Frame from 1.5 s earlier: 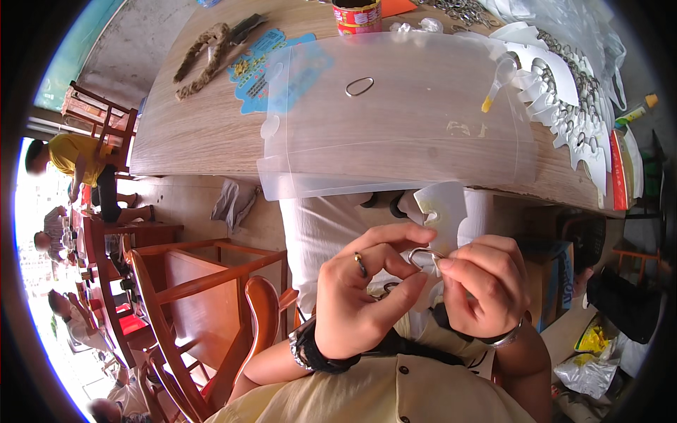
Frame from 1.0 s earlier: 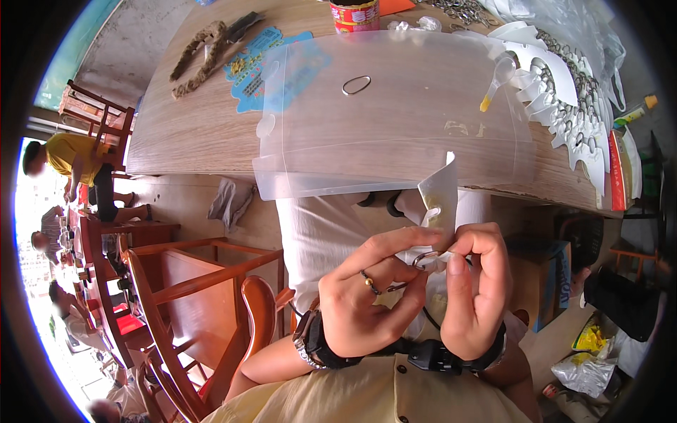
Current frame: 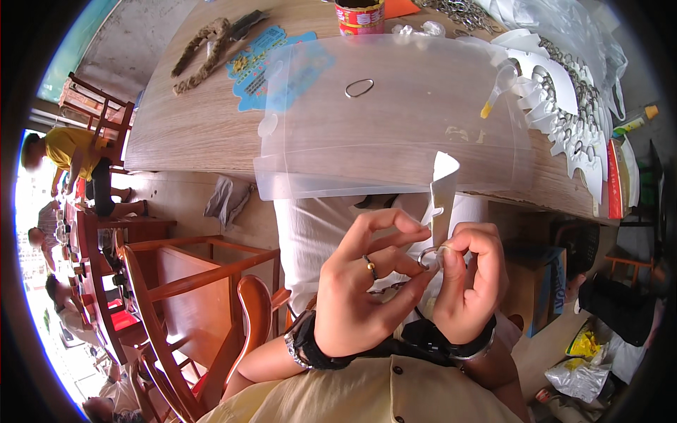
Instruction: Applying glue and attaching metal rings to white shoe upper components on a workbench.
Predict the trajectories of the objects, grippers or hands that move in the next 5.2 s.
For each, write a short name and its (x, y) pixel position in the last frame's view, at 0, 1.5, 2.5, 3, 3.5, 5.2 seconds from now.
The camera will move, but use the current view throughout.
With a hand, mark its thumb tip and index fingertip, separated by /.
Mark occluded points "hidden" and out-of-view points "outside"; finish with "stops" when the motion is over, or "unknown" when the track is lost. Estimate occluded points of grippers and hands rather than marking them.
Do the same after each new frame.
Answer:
white shoe upper with metal rings: (440, 224) (445, 224) (425, 312) (409, 332) (430, 327) (429, 359)
left hand: (420, 280)/(415, 277) (417, 286)/(412, 290) (403, 323)/(396, 317) (409, 329)/(413, 319) (400, 324)/(409, 311) (427, 352)/(412, 342)
right hand: (446, 247)/(452, 243) (443, 252)/(455, 249) (434, 283)/(435, 280) (453, 297)/(455, 290) (461, 313)/(459, 305) (452, 355)/(453, 331)

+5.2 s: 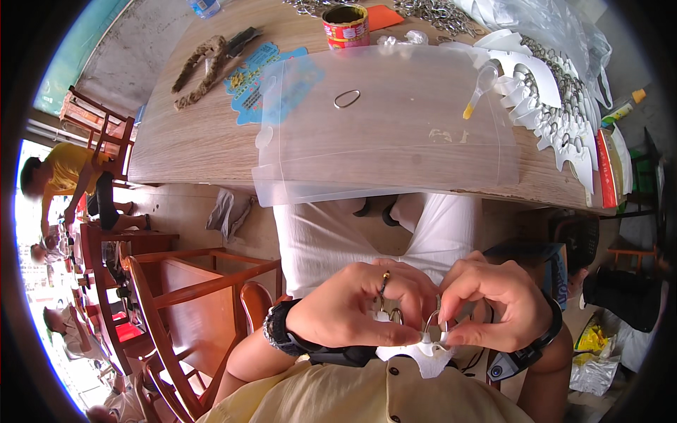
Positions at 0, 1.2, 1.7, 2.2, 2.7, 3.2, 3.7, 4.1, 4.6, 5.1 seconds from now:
white shoe upper with metal rings: (421, 349) (448, 294) (481, 271) (462, 272) (448, 293) (446, 262) (411, 190) (368, 189) (395, 165) (391, 160)
left hand: (419, 342)/(404, 333) (432, 280)/(438, 275) (462, 252)/(468, 247) (440, 260)/(448, 255) (427, 279)/(431, 274) (420, 264)/(423, 257) (394, 230)/(397, 217) (374, 238)/(380, 209) (376, 195)/(383, 167) (382, 187)/(386, 166)
right hand: (444, 344)/(443, 320) (478, 282)/(479, 260) (498, 267)/(505, 246) (480, 262)/(486, 254) (474, 276)/(471, 253) (494, 251)/(498, 184) (416, 246)/(421, 225) (409, 194)/(393, 179) (443, 182)/(439, 152) (411, 179)/(404, 163)

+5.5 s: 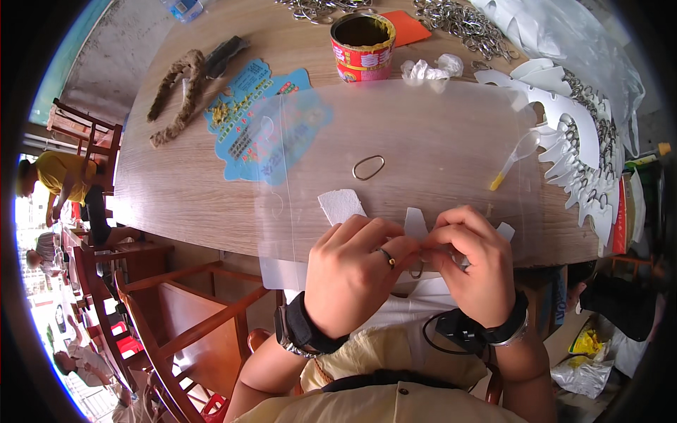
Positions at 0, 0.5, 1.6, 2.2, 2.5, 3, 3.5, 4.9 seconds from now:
left hand: (407, 258)/(408, 246) (406, 251)/(405, 245) (400, 247)/(391, 252) (398, 253)/(386, 260) (396, 253)/(389, 240) (396, 249)/(393, 242) (391, 242)/(385, 234) (403, 243)/(391, 217)
right hand: (431, 253)/(434, 245) (431, 253)/(438, 244) (428, 251)/(439, 245) (428, 256)/(443, 248) (428, 253)/(436, 241) (435, 269)/(426, 249) (430, 264)/(424, 246) (496, 254)/(493, 216)

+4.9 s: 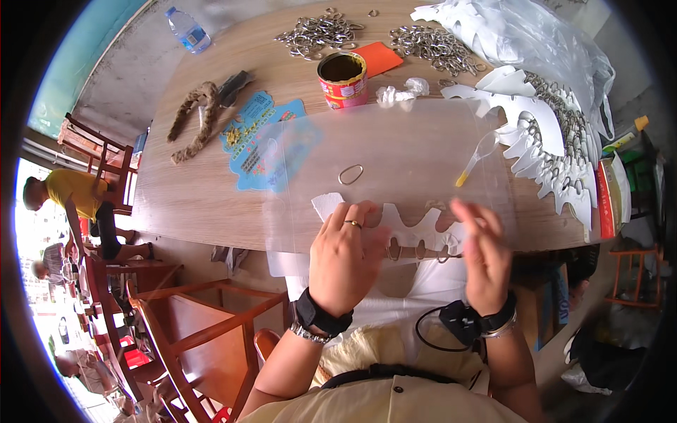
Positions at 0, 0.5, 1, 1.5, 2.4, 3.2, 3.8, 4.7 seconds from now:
white shoe upper with metal rings: (404, 233) (407, 255) (397, 304) (454, 332) (425, 309) (408, 300) (422, 321) (404, 340)
left hand: (384, 238)/(371, 216) (382, 270)/(372, 247) (392, 352)/(361, 290) (416, 380)/(402, 348) (396, 352)/(390, 343) (411, 360)/(395, 327) (416, 366)/(406, 351) (416, 376)/(417, 370)
right hand: (461, 239)/(454, 206) (484, 220)/(481, 193) (536, 302)/(490, 314) (420, 372)/(427, 350) (465, 347)/(432, 302) (424, 349)/(427, 341) (440, 353)/(439, 357) (433, 362)/(446, 364)

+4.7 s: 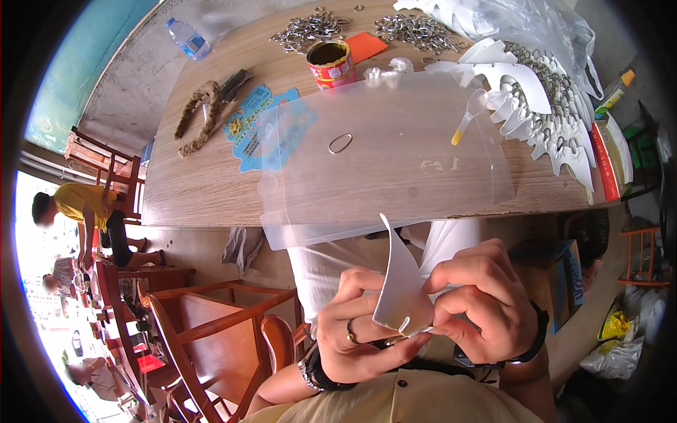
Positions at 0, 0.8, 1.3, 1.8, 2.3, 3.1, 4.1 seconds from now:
white shoe upper with metal rings: (402, 296) (411, 281) (409, 284) (413, 284) (416, 281) (420, 284) (427, 259)
left hand: (420, 341)/(419, 329) (413, 321)/(410, 311) (418, 332)/(416, 316) (411, 334)/(403, 317) (405, 327)/(405, 314) (410, 315)/(409, 307) (395, 303)/(397, 296)
right hand: (435, 320)/(449, 318) (433, 315)/(446, 309) (431, 313)/(436, 315) (449, 315)/(452, 300) (421, 319)/(431, 305) (423, 311)/(432, 301) (487, 278)/(480, 281)

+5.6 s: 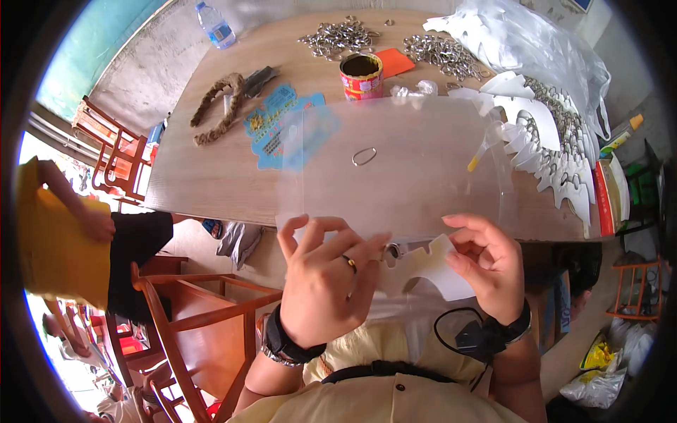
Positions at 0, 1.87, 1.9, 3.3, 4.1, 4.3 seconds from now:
white shoe upper with metal rings: (418, 270) (313, 258) (311, 261) (359, 312) (347, 303) (345, 307)
oval metal ring: (364, 157) (385, 162) (384, 174) (434, 335) (409, 344) (418, 362)
left hand: (366, 266)/(384, 238) (349, 294)/(320, 236) (351, 295)/(317, 237) (401, 354)/(376, 288) (393, 359)/(373, 318) (403, 371)/(383, 331)
right hand: (450, 258)/(447, 225) (392, 172)/(388, 151) (395, 173)/(391, 153) (432, 324)/(440, 312) (434, 308)/(422, 301) (407, 353)/(395, 341)

